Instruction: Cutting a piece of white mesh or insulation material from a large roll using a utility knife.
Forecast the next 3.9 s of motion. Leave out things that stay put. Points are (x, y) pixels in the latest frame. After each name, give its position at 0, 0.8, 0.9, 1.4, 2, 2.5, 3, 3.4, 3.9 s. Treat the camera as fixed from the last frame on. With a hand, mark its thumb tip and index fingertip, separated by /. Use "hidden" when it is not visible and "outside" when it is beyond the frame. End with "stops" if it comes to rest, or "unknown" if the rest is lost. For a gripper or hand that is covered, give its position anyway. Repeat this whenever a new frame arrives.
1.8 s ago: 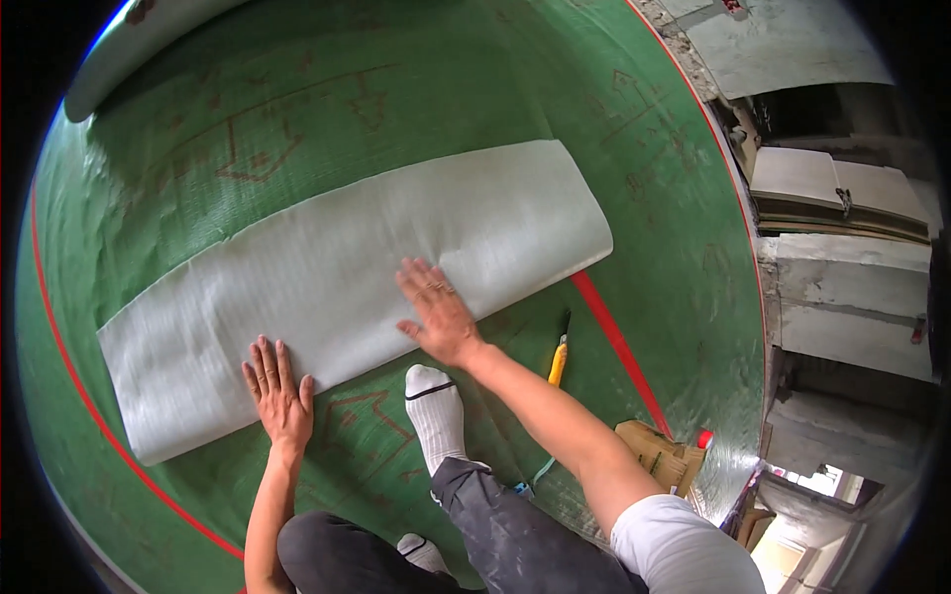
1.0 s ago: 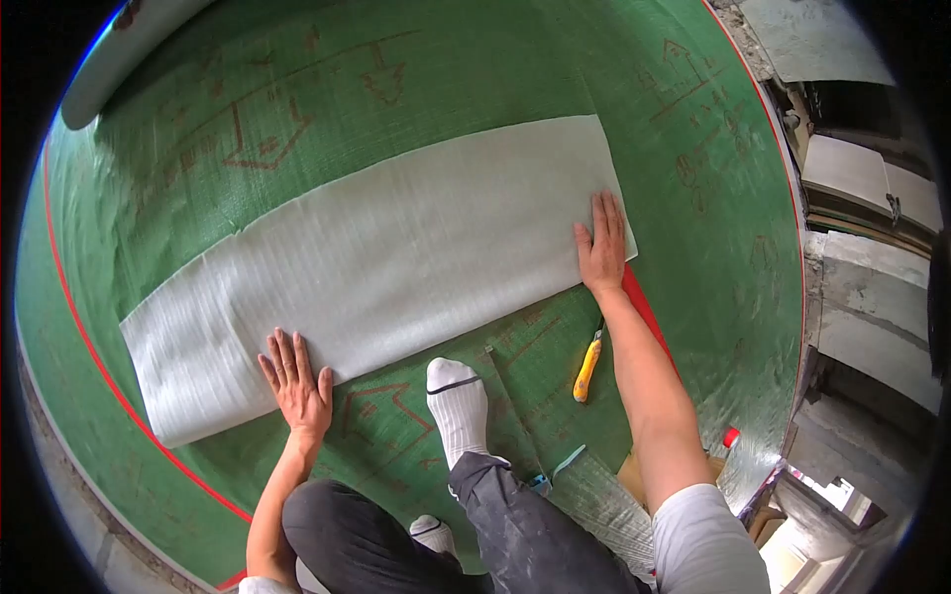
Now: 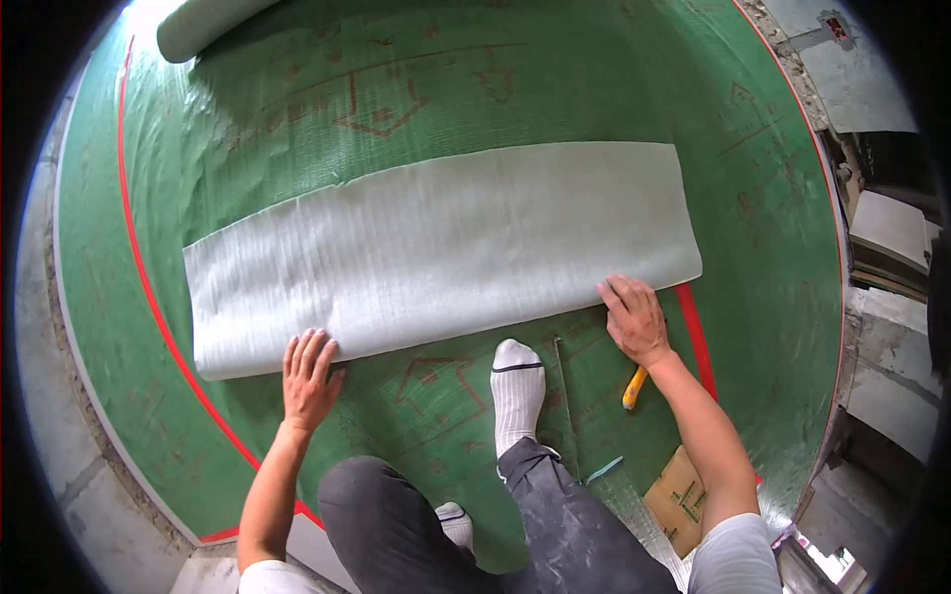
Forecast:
left hand: (333, 372)/(328, 340) (409, 396)/(406, 347) (439, 386)/(434, 337) (430, 380)/(422, 332) (421, 380)/(414, 332) (449, 375)/(441, 328) (361, 373)/(323, 338) (267, 361)/(230, 345) (364, 361)/(363, 322)
right hand: (610, 309)/(601, 283) (504, 377)/(502, 322) (454, 398)/(450, 340) (520, 368)/(534, 313) (632, 298)/(663, 271) (488, 370)/(491, 314) (460, 387)/(451, 334) (466, 385)/(451, 335) (447, 390)/(437, 344)

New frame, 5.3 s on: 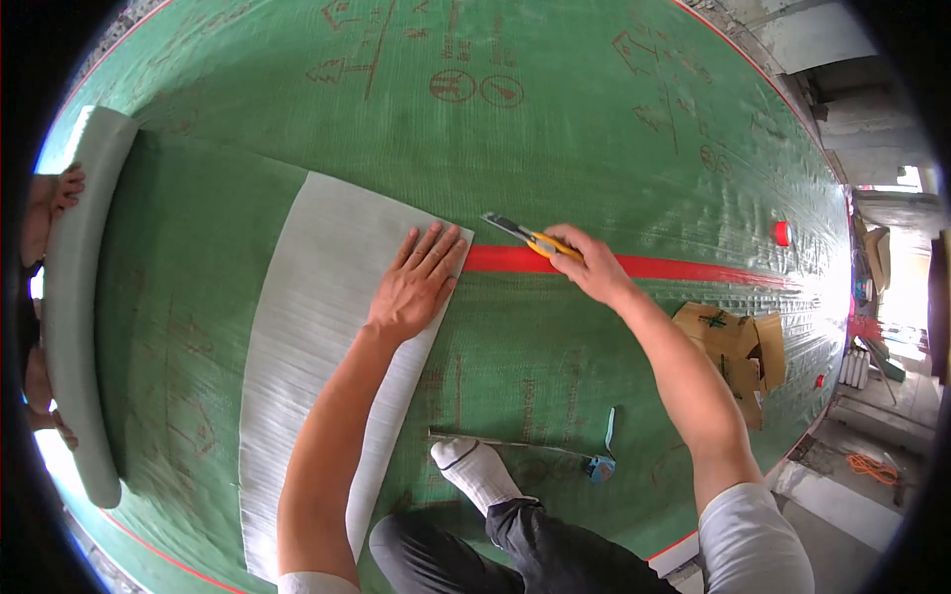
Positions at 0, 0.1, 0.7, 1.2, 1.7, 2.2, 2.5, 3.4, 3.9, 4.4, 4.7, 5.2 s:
yellow utility knife: (544, 244) (531, 234) (541, 218) (542, 215) (525, 194) (526, 196) (533, 199) (541, 221) (542, 218) (546, 216) (545, 213) (539, 214)
left hand: (452, 280)/(460, 240) (457, 273)/(465, 233) (463, 270)/(470, 229) (466, 272)/(472, 229) (467, 271)/(474, 228) (468, 271)/(476, 228) (471, 270)/(478, 228) (454, 236)/(467, 202) (455, 240)/(463, 219) stops
right hand: (549, 259)/(545, 241) (545, 247)/(545, 224) (545, 228)/(539, 210) (544, 226)/(537, 206) (532, 206)/(514, 186) (527, 213)/(520, 191) (531, 216)/(525, 192) (546, 233)/(549, 210) (545, 231)/(547, 208) stops

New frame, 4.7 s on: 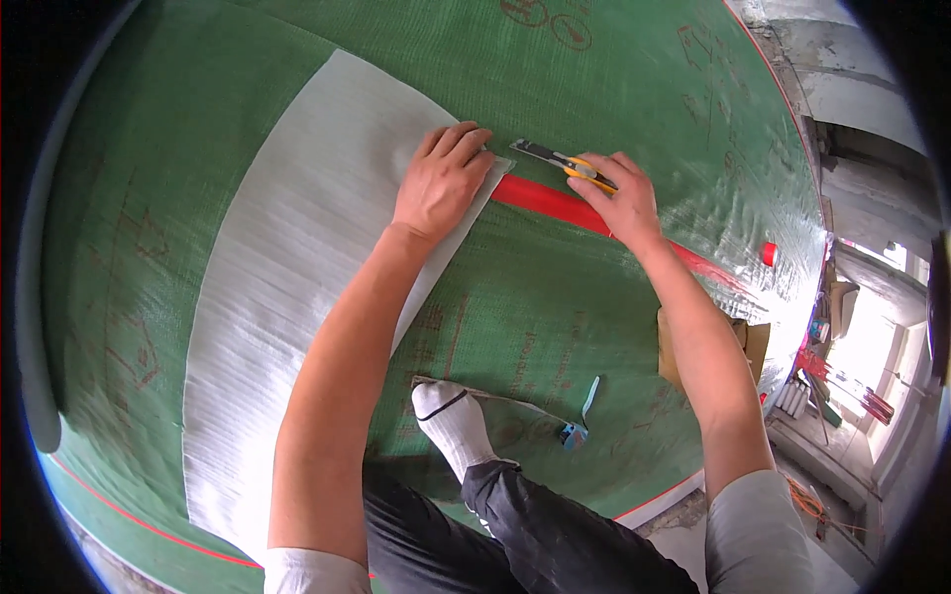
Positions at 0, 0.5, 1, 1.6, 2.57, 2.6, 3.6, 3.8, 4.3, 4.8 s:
yellow utility knife: (575, 166) (568, 165) (569, 169) (555, 159) (553, 167) (559, 167) (538, 186) (538, 191) (524, 209) (512, 219)
left hand: (483, 169)/(483, 156) (479, 170)/(488, 152) (483, 168)/(491, 151) (487, 173)/(501, 159) (500, 161)/(502, 147) (502, 159)/(503, 146) (509, 159)/(502, 146) stops
right hand: (572, 183)/(580, 161) (567, 179)/(574, 157) (569, 183)/(572, 159) (554, 178)/(554, 155) (557, 188)/(561, 165) (556, 188)/(560, 165) (536, 202)/(544, 178) (530, 210)/(538, 184) (518, 229)/(522, 204) (509, 240)/(512, 211)

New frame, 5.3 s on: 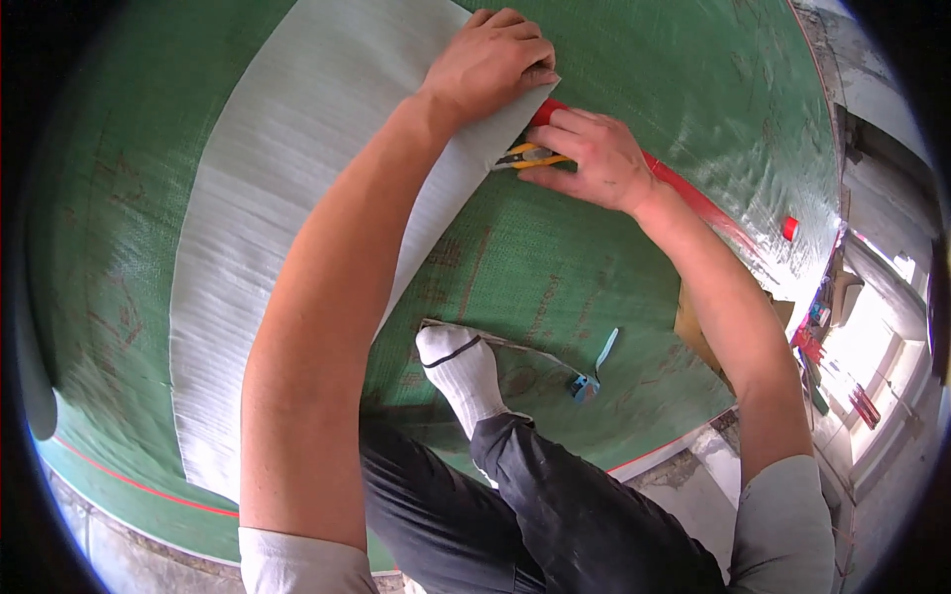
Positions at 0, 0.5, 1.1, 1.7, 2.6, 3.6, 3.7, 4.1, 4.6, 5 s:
yellow utility knife: (530, 156) (528, 178) (493, 206) (515, 198) (469, 229) (444, 274) (441, 276) (420, 295) (420, 274) (421, 260)
left hand: (550, 77)/(536, 66) (554, 77)/(540, 65) (549, 71)/(549, 48) (430, 203)/(449, 155) (431, 196)/(454, 146) (436, 191)/(458, 140) (438, 191)/(460, 139) (430, 203)/(447, 143) (354, 324)/(356, 278) (350, 307)/(358, 266)
right hand: (534, 174)/(540, 143) (532, 199)/(534, 163) (492, 225)/(498, 190) (513, 217)/(518, 185) (474, 246)/(474, 217) (456, 285)/(453, 255) (454, 290)/(451, 259) (428, 308)/(428, 278) (433, 289)/(421, 262) (430, 278)/(425, 247)

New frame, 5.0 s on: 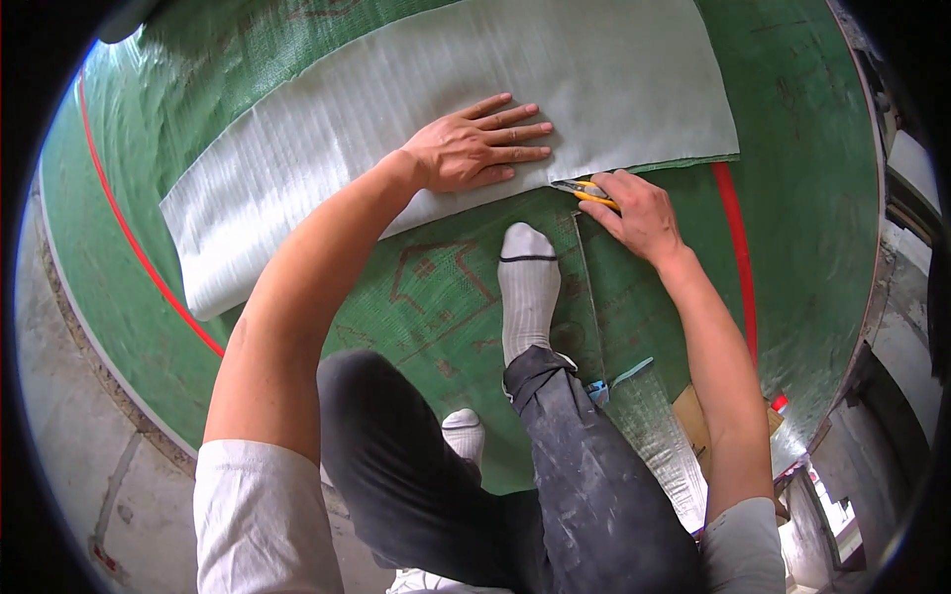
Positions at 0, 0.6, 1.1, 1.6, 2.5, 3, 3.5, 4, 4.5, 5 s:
yellow utility knife: (587, 190) (599, 190) (591, 196) (624, 214) (563, 198) (555, 202) (531, 206) (526, 208) (473, 220) (456, 225)
right hand: (583, 206)/(596, 185) (597, 205)/(606, 184) (592, 213)/(602, 190) (618, 227)/(629, 208) (559, 211)/(569, 189) (549, 215)/(558, 188) (532, 221)/(542, 197) (518, 224)/(532, 203) (476, 236)/(489, 215) (459, 238)/(472, 217)

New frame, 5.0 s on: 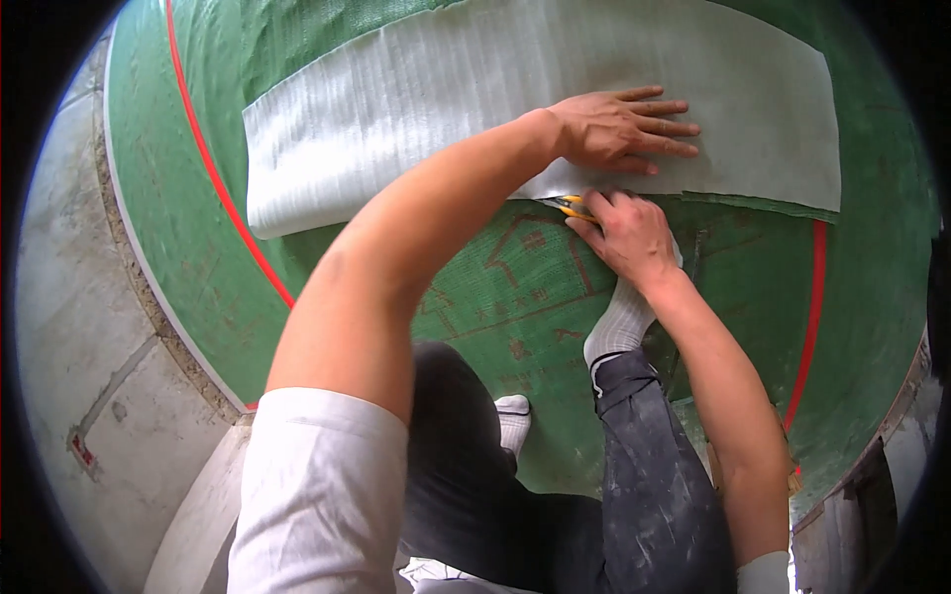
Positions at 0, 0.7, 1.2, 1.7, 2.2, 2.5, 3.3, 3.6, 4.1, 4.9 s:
yellow utility knife: (575, 208) (589, 205) (588, 204) (593, 200) (598, 212) (596, 219) (582, 230) (585, 226) (602, 210) (574, 206)
left hand: (655, 172)/(699, 155) (504, 175)/(536, 144) (507, 168)/(541, 140) (514, 170)/(547, 141) (511, 170)/(544, 137) (509, 184)/(542, 149) unknown
right hand: (576, 222)/(593, 205) (587, 222)/(598, 195) (586, 220)/(599, 195) (607, 234)/(598, 186) (610, 244)/(605, 200) (603, 238)/(598, 205) (601, 249)/(596, 215) (599, 247)/(595, 214) (610, 231)/(609, 201) (591, 228)/(591, 197)

